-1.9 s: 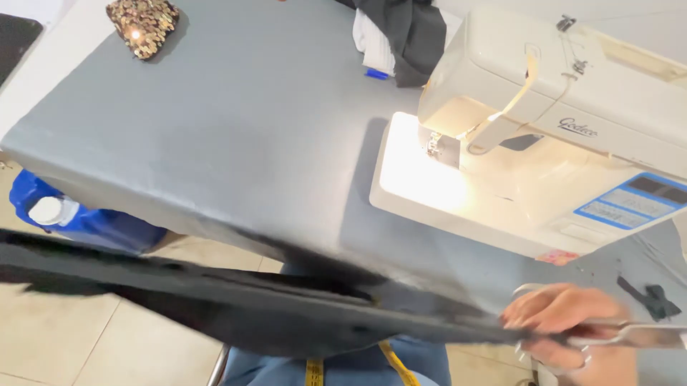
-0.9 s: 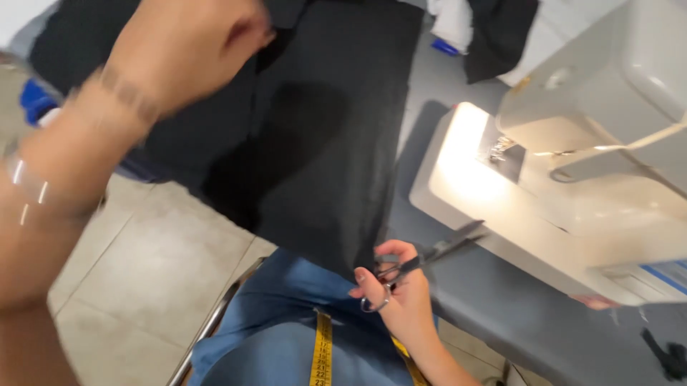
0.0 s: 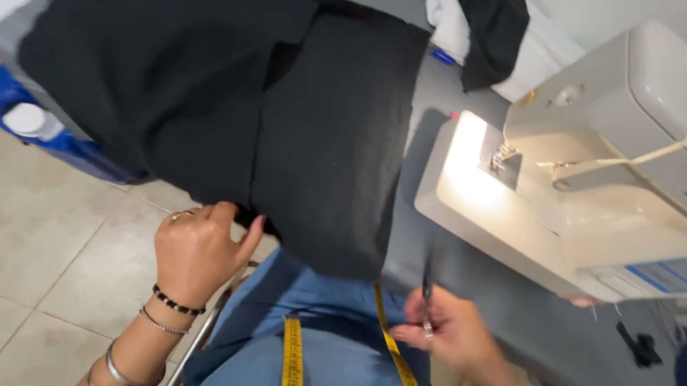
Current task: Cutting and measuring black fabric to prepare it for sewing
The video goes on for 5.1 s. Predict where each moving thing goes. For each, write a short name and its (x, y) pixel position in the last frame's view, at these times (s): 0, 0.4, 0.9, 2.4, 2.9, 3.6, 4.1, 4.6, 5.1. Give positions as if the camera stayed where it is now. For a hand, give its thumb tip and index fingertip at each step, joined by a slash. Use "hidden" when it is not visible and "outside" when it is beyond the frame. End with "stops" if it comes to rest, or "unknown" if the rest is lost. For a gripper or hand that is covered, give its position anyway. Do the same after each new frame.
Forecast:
large black fabric piece: (242, 118) (235, 117) (217, 113) outside (163, 47) (210, 79) (254, 117) (249, 103) (256, 110)
metal scissors: (427, 295) (523, 290) hidden (525, 296) stops
left hand: (253, 215)/(227, 231) (250, 210)/(235, 221) (236, 233)/(214, 236) unknown
right hand: (403, 325)/(413, 318) (544, 337)/(547, 300) (347, 121)/(343, 104) outside unknown

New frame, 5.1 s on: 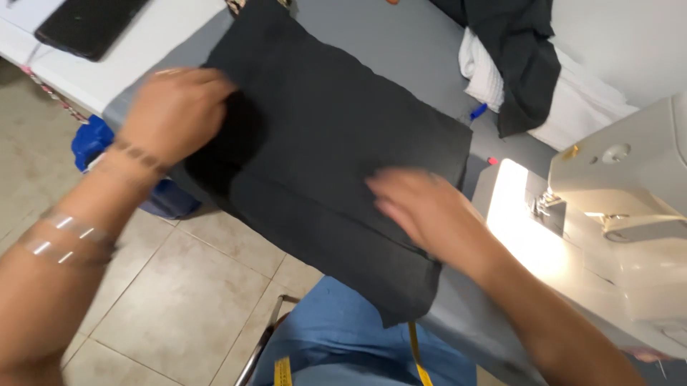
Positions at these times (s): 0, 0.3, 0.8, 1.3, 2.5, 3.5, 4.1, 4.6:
large black fabric piece: (317, 161) (311, 164) (308, 149) (292, 140) (296, 203) (319, 254) stops
metal scissors: (577, 341) (577, 341) (577, 341) (577, 341) (577, 341) (577, 341) (577, 341) (574, 366)
left hand: (215, 98)/(217, 106) (309, 78)/(301, 48) (262, 34)/(244, 21) outside (352, 349)/(351, 342) (342, 322)/(332, 303) (353, 325)/(347, 328) (353, 327)/(347, 325)
right hand: (386, 209)/(376, 198) (327, 111)/(339, 88) (405, 102)/(430, 95) (420, 114)/(430, 109) (374, 303)/(368, 255) (375, 361)/(369, 356) outside/(604, 364) outside/(615, 367)

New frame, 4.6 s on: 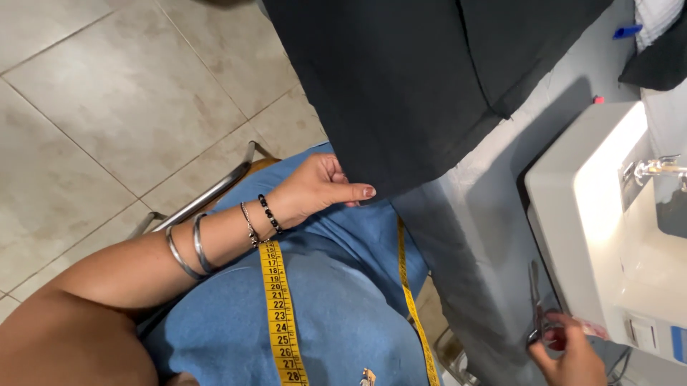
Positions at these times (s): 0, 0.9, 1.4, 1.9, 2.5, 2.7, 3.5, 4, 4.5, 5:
large black fabric piece: (424, 75) (397, 64) (389, 56) (395, 59) (395, 55) (393, 56) (393, 48) (387, 34) (384, 30) (379, 23)
metal scissors: (538, 311) (395, 239) (382, 230) (389, 235) (378, 216) (380, 219) (377, 210) (366, 192) (371, 196) (355, 174)
left hand: (375, 193)/(368, 189) (373, 200)/(374, 199) (373, 203)/(366, 206) (372, 203)/(365, 205) (378, 211)/(365, 208) (378, 210)/(367, 206) (353, 176)/(341, 181) (353, 182)/(353, 179) (350, 181)/(349, 177) (337, 150)/(335, 156)
right hand: (535, 345)/(551, 321) (405, 276)/(416, 287) (389, 272)/(400, 275) (391, 278)/(410, 284) (380, 258)/(394, 260) (383, 261)/(395, 265) (383, 252)/(398, 264) (370, 232)/(386, 241) (376, 241)/(388, 247) (361, 214)/(377, 228)

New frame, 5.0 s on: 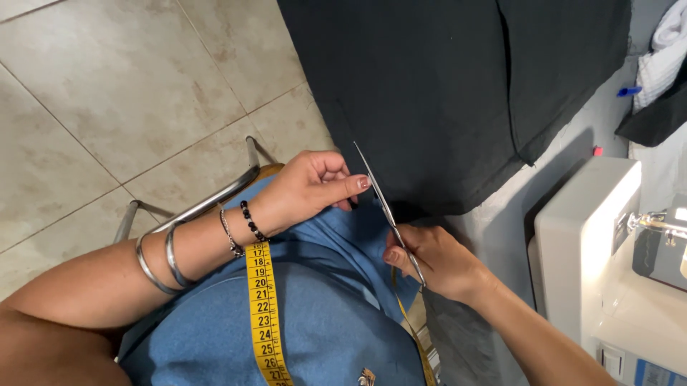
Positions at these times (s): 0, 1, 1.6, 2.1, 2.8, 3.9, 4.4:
large black fabric piece: (451, 91) (454, 71) (452, 54) (453, 32) (441, 11) outside outside
metal scissors: (388, 213) (377, 190) (382, 190) (368, 171) (370, 168) (347, 132) (337, 111)
left hand: (367, 184)/(362, 188) (370, 192)/(361, 202) (344, 124)/(340, 130) (343, 143)/(336, 144) (318, 97)/(316, 64) (320, 119)/(290, 38) (320, 125)/(281, 29)
right hand: (382, 248)/(393, 259) (373, 223)/(389, 235) (377, 229)/(390, 243) (362, 206)/(376, 223) (367, 208)/(379, 219) (338, 173)/(350, 191) (329, 154)/(346, 175)

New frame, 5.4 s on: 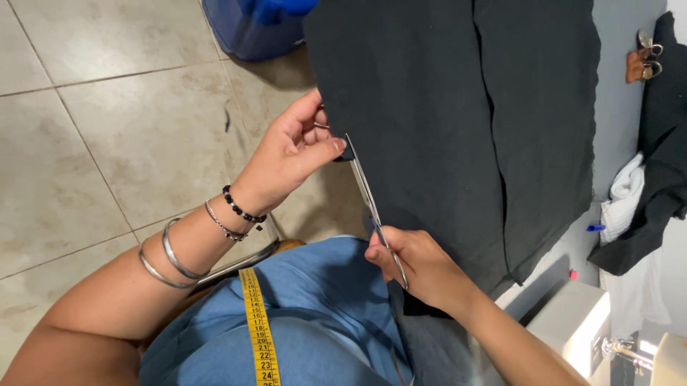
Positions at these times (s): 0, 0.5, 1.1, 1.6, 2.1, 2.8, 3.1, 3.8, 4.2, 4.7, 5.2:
large black fabric piece: (456, 134) (457, 133) (460, 131) (462, 125) (459, 119) (467, 114) (467, 113) (461, 116) (463, 113) (465, 112) (462, 117)
metal scissors: (375, 213) (375, 215) (373, 204) (366, 191) (362, 172) (362, 161) (359, 163) (362, 168) (356, 151) (356, 157) (348, 131)
thin black fabric strip: hidden hidden hidden hidden hidden (322, 96) (314, 92) (318, 103) (310, 113) (323, 103) (316, 113)
left hand: (341, 141)/(333, 84) (338, 150)/(328, 85) (339, 154)/(329, 84) (339, 162)/(322, 81) (340, 169)/(319, 81) (340, 114)/(326, 34) (320, 60)/(329, 36) (320, 85)/(306, 32) (322, 91)/(301, 33) (323, 90)/(301, 28) (327, 95)/(302, 22)
right hand: (367, 248)/(377, 266) (369, 252)/(381, 267) (363, 245)/(378, 261) (354, 225)/(367, 244) (351, 207)/(361, 228) (352, 197)/(364, 218) (352, 199)/(364, 221) (356, 199)/(366, 222) (347, 183)/(355, 205) (347, 192)/(358, 214) (341, 166)/(352, 191)

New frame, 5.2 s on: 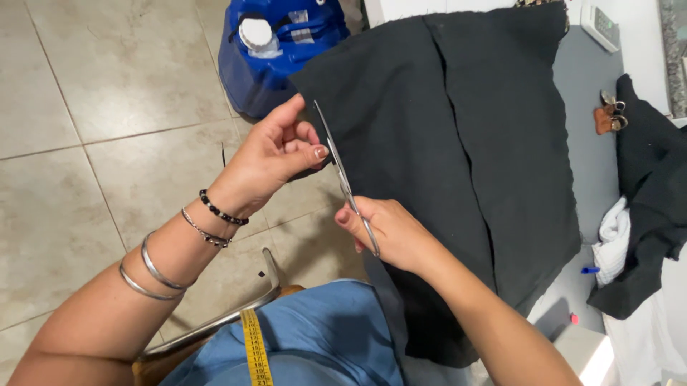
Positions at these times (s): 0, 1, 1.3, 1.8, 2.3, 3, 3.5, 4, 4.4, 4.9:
large black fabric piece: (451, 166) (453, 168) (456, 166) (454, 173) (454, 190) (454, 190) (454, 190) (454, 190) (431, 162) (420, 128)
metal scissors: (345, 182) (338, 161) (336, 153) (330, 140) (356, 311) outside outside outside outside outside
thin black fabric strip: (317, 167) (320, 173) (319, 175) (313, 156) (269, 231) outside hidden hidden hidden hidden
left hand: (326, 153)/(305, 95) (324, 166)/(290, 84) (322, 168)/(288, 84) (318, 169)/(287, 85) (276, 228)/(288, 232) outside outside/(544, 359) (443, 362)/(468, 370) (457, 374)/(457, 376) (457, 237)/(458, 232)
right hand: (338, 213)/(349, 235) (332, 186)/(349, 219) (329, 178)/(348, 213) (320, 161)/(344, 198) (354, 355)/(358, 363) outside outside outside outside outside

